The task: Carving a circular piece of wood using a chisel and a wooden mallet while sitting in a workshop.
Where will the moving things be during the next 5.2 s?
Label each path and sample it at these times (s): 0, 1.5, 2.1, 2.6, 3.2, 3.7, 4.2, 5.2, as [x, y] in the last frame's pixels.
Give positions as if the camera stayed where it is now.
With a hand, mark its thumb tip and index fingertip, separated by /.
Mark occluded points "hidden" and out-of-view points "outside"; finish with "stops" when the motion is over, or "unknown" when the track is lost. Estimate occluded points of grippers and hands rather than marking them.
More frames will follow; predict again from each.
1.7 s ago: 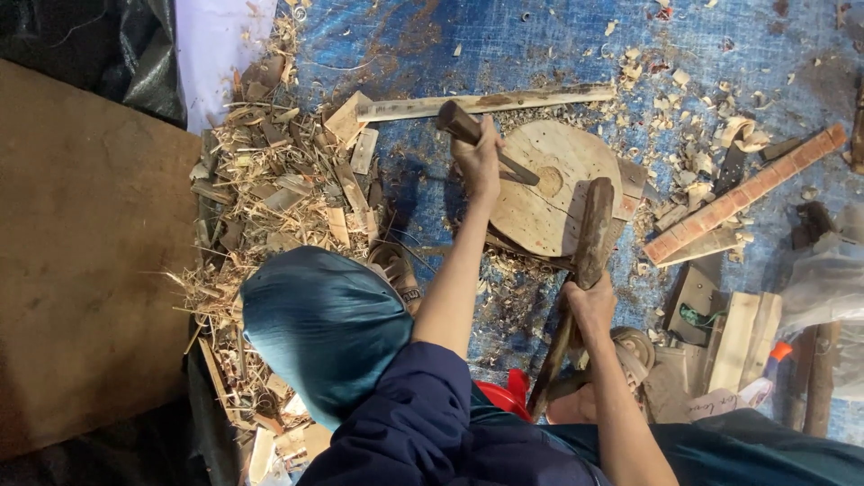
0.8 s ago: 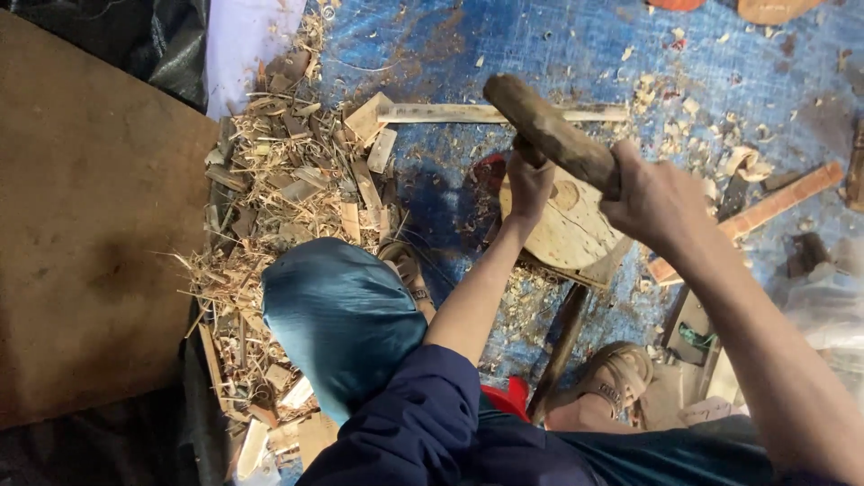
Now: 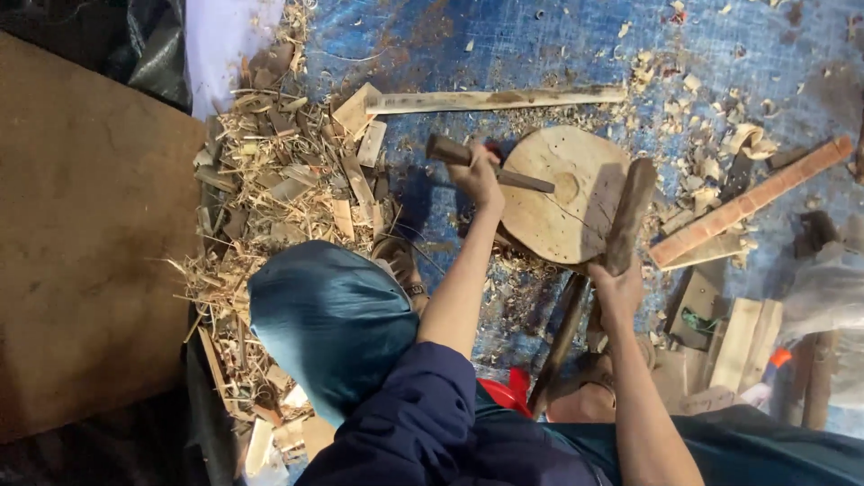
wooden-handled chisel: [489, 167] [500, 153] [501, 154] [502, 151] [517, 145] [553, 162] [571, 165] [531, 161]
wooden club mallet: [622, 240] [608, 238] [607, 237] [609, 235] [620, 209] [579, 122] [655, 77] [662, 242]
left hand: [476, 143]/[478, 156] [494, 127]/[464, 121] [490, 125]/[456, 120] [493, 120]/[454, 117] [529, 117]/[494, 114] [570, 151]/[535, 124] [581, 164]/[578, 162] [549, 148]/[513, 134]
right hand: [589, 264]/[611, 257] [578, 257]/[606, 262] [577, 257]/[606, 261] [577, 257]/[606, 261] [591, 252]/[619, 246] [640, 155]/[645, 131] [667, 146]/[692, 130] [612, 258]/[630, 253]

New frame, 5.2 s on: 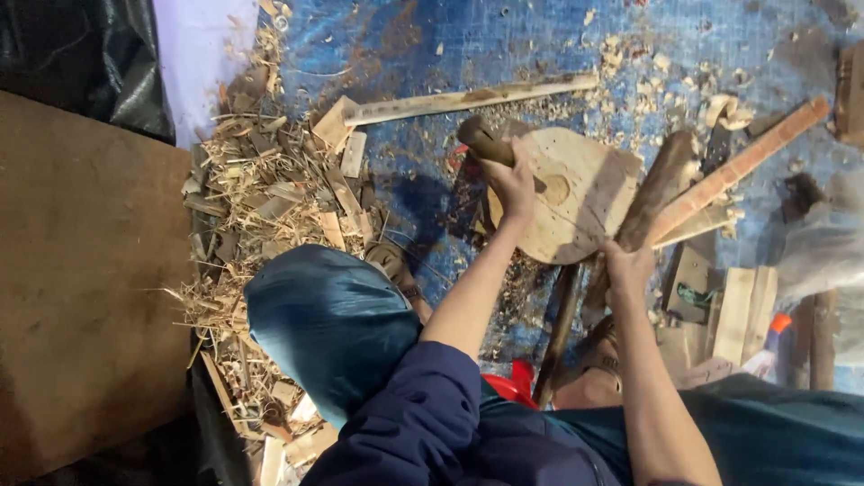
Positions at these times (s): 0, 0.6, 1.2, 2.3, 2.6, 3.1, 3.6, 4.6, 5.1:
wooden-handled chisel: [504, 158] [474, 188] [496, 160] [511, 154] [513, 154] [533, 158] [538, 164] [540, 168] [475, 175]
wooden club mallet: [641, 223] [620, 223] [614, 219] [609, 214] [610, 207] [588, 118] [591, 123] [583, 140] [613, 249]
left hand: [520, 143]/[483, 133] [456, 166]/[439, 178] [511, 138]/[506, 146] [534, 127]/[526, 136] [541, 128]/[534, 135] [559, 145]/[553, 153] [559, 156]/[553, 159] [561, 155]/[556, 153] [460, 146]/[458, 156]
right hand: [595, 244]/[612, 237] [586, 253]/[601, 241] [587, 255]/[602, 250] [578, 250]/[594, 243] [581, 245]/[602, 228] [636, 174]/[650, 154] [630, 181]/[648, 159] [588, 212]/[603, 184] [581, 272]/[587, 269]

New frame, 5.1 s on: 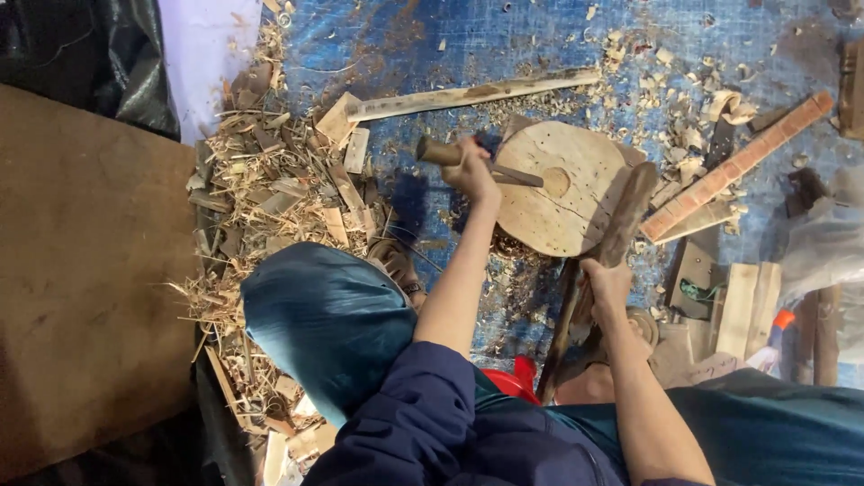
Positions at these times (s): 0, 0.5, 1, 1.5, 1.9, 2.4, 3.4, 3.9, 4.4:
wooden-handled chisel: [478, 165] [475, 160] [489, 150] [523, 153] [532, 156] [542, 157] [499, 154] [490, 160] [603, 226]
wooden club mallet: [616, 240] [607, 238] [606, 233] [658, 93] [693, 79] [574, 140] [597, 229] stops
left hand: [463, 136]/[462, 145] [462, 129]/[467, 143] [492, 120]/[491, 129] [548, 135]/[542, 136] [561, 136]/[554, 145] [566, 146]/[559, 148] [513, 127]/[504, 131] [489, 129]/[481, 142] [636, 238]/[641, 231]
right hand: [584, 264]/[590, 260] [577, 261]/[585, 256] [575, 257]/[584, 250] [615, 180]/[644, 147] [633, 174]/[657, 136] [625, 190]/[618, 124] [574, 270]/[582, 262] [576, 266]/[582, 261] [572, 261]/[583, 258]

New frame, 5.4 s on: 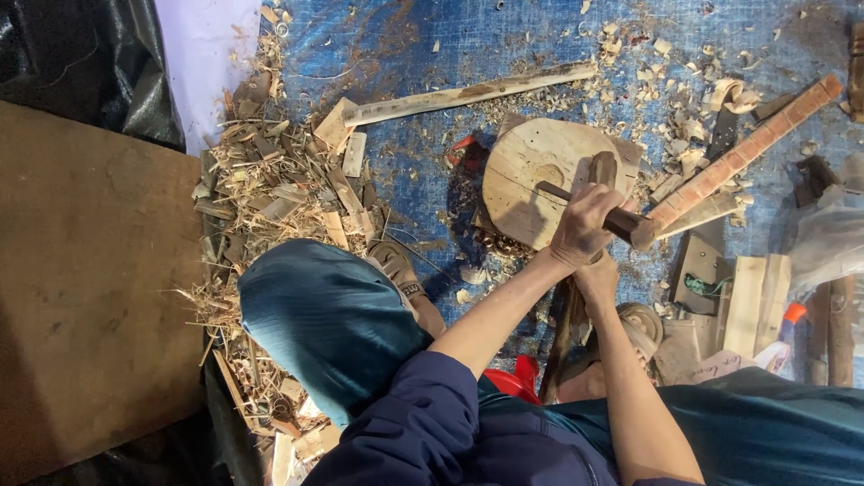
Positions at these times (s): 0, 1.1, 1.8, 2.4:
wooden-handled chisel: [595, 211] [590, 182] [586, 183] [591, 232]
wooden club mallet: [595, 227] [664, 207] [651, 202] [638, 233]
left hand: [631, 206]/[621, 212] [613, 167]/[608, 178] [619, 167]/[602, 183] [621, 241]/[619, 235]
right hand: [564, 250]/[584, 248] [644, 257]/[657, 258] [633, 263]/[660, 246] [606, 257]/[614, 261]

